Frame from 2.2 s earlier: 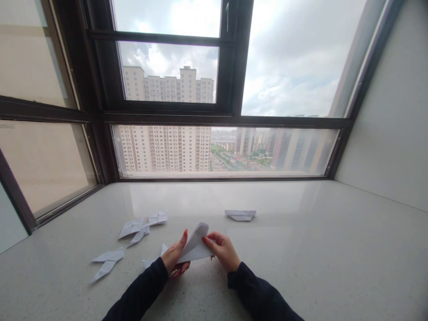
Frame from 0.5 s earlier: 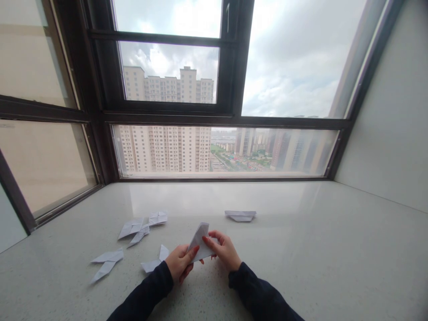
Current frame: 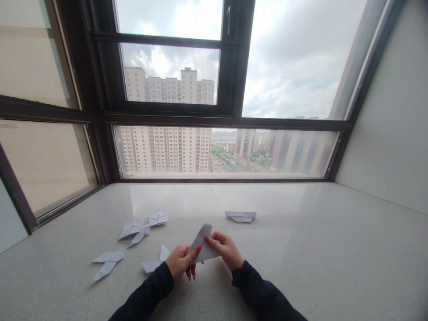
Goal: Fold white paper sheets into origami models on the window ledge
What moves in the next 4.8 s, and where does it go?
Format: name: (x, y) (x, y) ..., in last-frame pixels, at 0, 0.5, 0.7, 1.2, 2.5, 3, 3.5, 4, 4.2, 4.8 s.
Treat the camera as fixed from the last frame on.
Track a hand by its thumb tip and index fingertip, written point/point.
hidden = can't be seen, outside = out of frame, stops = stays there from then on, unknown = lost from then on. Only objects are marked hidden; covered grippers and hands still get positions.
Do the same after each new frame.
folded paper airplane: (203, 245) (204, 248) (205, 250) (207, 251) (248, 232) (248, 231) (252, 233) stops
white origami butterfly: (156, 262) (156, 262) (156, 262) (156, 262) (156, 262) (156, 262) (156, 262) (165, 265) (171, 266) (184, 253)
left hand: (201, 247)/(202, 264) (204, 251)/(201, 266) (205, 255)/(201, 267) (207, 256)/(205, 271) (201, 247)/(202, 251) (201, 246)/(202, 251) (198, 244)/(200, 249) (170, 244)/(168, 242) (173, 246)/(178, 240) (187, 234)/(187, 226)
right hand: (207, 239)/(210, 246) (207, 242)/(203, 247) (207, 245)/(203, 250) (209, 246)/(207, 251) (254, 229)/(258, 233) (256, 227)/(261, 227) (242, 216)/(246, 226) (218, 229)/(224, 243) (208, 239)/(213, 248) (194, 256)/(197, 258)

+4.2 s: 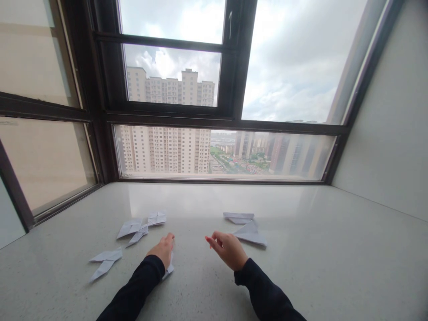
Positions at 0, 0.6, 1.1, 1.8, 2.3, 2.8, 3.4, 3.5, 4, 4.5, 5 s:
white origami butterfly: (169, 266) (183, 252) (192, 263) (193, 262) (193, 263) (193, 255) (197, 243) (197, 243) (201, 240) (200, 236) (203, 234)
white origami butterfly: (138, 234) (138, 234) (138, 234) (139, 231) (138, 238) (142, 227) (194, 232) (194, 232) (188, 241) (187, 242) (188, 238)
left hand: (171, 246)/(176, 240) (185, 234)/(185, 226) (191, 243)/(195, 236) (152, 237)/(150, 229) (141, 238)/(154, 231) (156, 233)/(172, 215) (190, 241)/(189, 225) (190, 238)/(192, 228) (195, 241)/(190, 244) (194, 242)/(188, 227) (194, 245)/(194, 236)
right hand: (206, 239)/(211, 249) (192, 256)/(195, 258) (192, 258)/(196, 262) (195, 258)/(201, 259) (195, 260)/(201, 260) (196, 253)/(201, 254) (202, 243)/(203, 244) (202, 244)/(202, 242) (203, 240)/(207, 244) (204, 238)/(205, 238) (208, 234)/(207, 235)

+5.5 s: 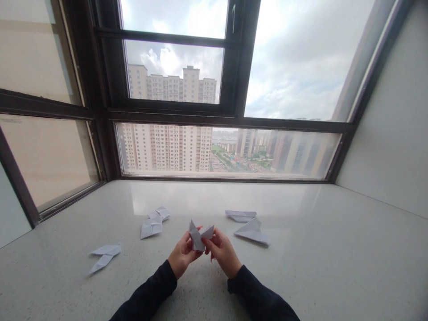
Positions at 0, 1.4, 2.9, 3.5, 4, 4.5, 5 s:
white origami butterfly: (200, 239) (198, 237) (200, 240) (208, 230) (202, 236) stops
white origami butterfly: (106, 255) (106, 255) (125, 238) (183, 226) (193, 235) (196, 238) hidden
left hand: (203, 252)/(202, 229) (201, 244)/(184, 219) (141, 239)/(144, 240) (183, 230)/(178, 218) (199, 243)/(196, 237) (200, 246)/(201, 236) (202, 254)/(203, 238)
right hand: (203, 239)/(203, 237) (202, 241)/(210, 227) (201, 245)/(201, 246) (207, 235)/(207, 237) (204, 239)/(202, 239) stops

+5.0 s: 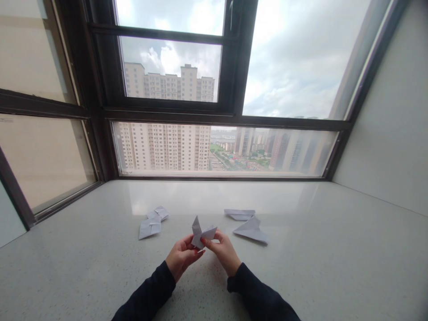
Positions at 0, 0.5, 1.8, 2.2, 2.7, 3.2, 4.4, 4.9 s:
white origami butterfly: (201, 235) (201, 235) (200, 236) (204, 235) (238, 255) (256, 254) stops
left hand: (201, 254)/(202, 237) (200, 242)/(202, 237) (202, 243)/(201, 247) (202, 246)/(200, 252) (195, 252)/(202, 242) (195, 252)/(202, 243) (192, 250)/(199, 243) (157, 236)/(160, 221)
right hand: (202, 240)/(201, 238) (200, 241)/(200, 238) (202, 238)/(200, 241) (206, 238)/(205, 243) (240, 259)/(246, 266) (260, 255)/(266, 256) (265, 228)/(265, 226) (202, 243)/(198, 241)

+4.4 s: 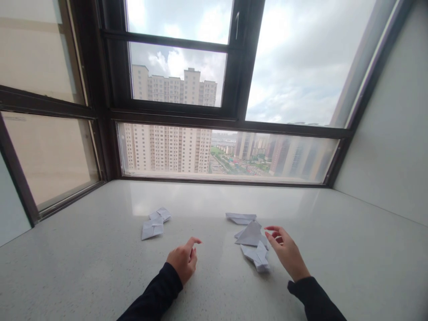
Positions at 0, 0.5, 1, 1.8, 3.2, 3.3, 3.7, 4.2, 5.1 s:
folded paper square: (152, 229) (149, 227) (165, 233) (200, 245) (209, 235) (209, 235) (203, 243) (205, 238) (209, 235)
folded paper square: (162, 215) (162, 215) (162, 215) (162, 215) (181, 234) (181, 234) (179, 233) (192, 239) (203, 251)
folded paper square: hidden hidden hidden hidden (192, 241) (192, 240) (189, 228) (184, 242) (189, 240)
left hand: (193, 252)/(200, 245) (159, 238)/(162, 223) unknown
right hand: (266, 233)/(266, 231) (203, 246)/(200, 244) (204, 249)/(201, 249) (206, 241)/(208, 251) (215, 234)/(212, 240) (215, 234)/(212, 240) (209, 239)/(209, 244) (212, 236)/(210, 243) (215, 236)/(212, 241)

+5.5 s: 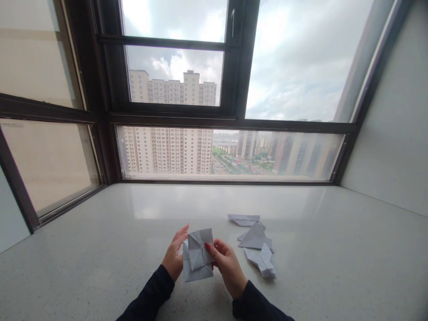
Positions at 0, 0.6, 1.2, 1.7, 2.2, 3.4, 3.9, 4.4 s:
folded paper square: (201, 248) (202, 246) (202, 247) (206, 243) (223, 233) (192, 257) (198, 248) (197, 253)
folded paper square: (195, 267) (196, 251) (198, 253) (201, 254) (203, 243) (180, 260) hidden hidden
folded paper square: (185, 252) (194, 270) (194, 270) (194, 270) (194, 270) (178, 247) hidden hidden
left hand: (194, 245)/(195, 234) (194, 238)/(197, 236) (201, 244)/(200, 239) (199, 243)/(196, 237) (196, 244)/(193, 235) (201, 240)/(201, 246) (185, 230)/(200, 236) (186, 232)/(204, 244)
right hand: (208, 246)/(209, 253) (209, 243)/(210, 249) (209, 244)/(210, 252) (216, 239)/(213, 247) (230, 234)/(225, 238) (200, 258)/(200, 264) (206, 246)/(210, 255) (202, 250)/(209, 260)

